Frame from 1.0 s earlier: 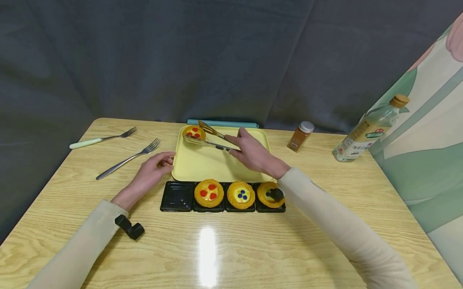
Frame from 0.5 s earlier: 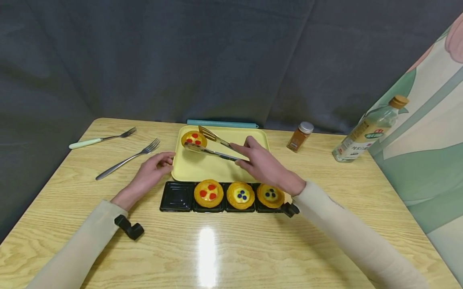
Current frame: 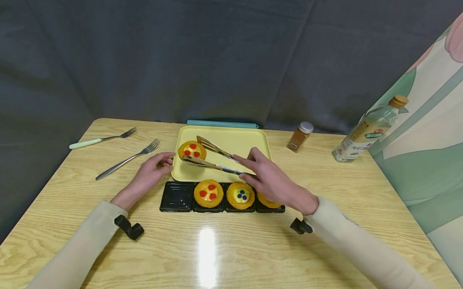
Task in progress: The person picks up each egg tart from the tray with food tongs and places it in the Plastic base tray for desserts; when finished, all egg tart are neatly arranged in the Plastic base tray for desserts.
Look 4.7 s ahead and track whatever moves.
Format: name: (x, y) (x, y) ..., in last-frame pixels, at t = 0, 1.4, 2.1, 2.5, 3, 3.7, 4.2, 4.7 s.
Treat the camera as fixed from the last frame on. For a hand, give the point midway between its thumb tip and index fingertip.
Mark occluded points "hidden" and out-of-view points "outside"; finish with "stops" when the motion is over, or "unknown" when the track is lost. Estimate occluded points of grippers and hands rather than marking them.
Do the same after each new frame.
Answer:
metal food tongs: (220, 161) (210, 196) (211, 197) (221, 187) (266, 178) (313, 177) stops
egg tart with red strawberry topping: (192, 153) (174, 190) (177, 193) stops
right hand: (241, 167) (230, 198) (230, 199) (243, 191) (288, 186) (329, 186) (329, 186) (330, 190)

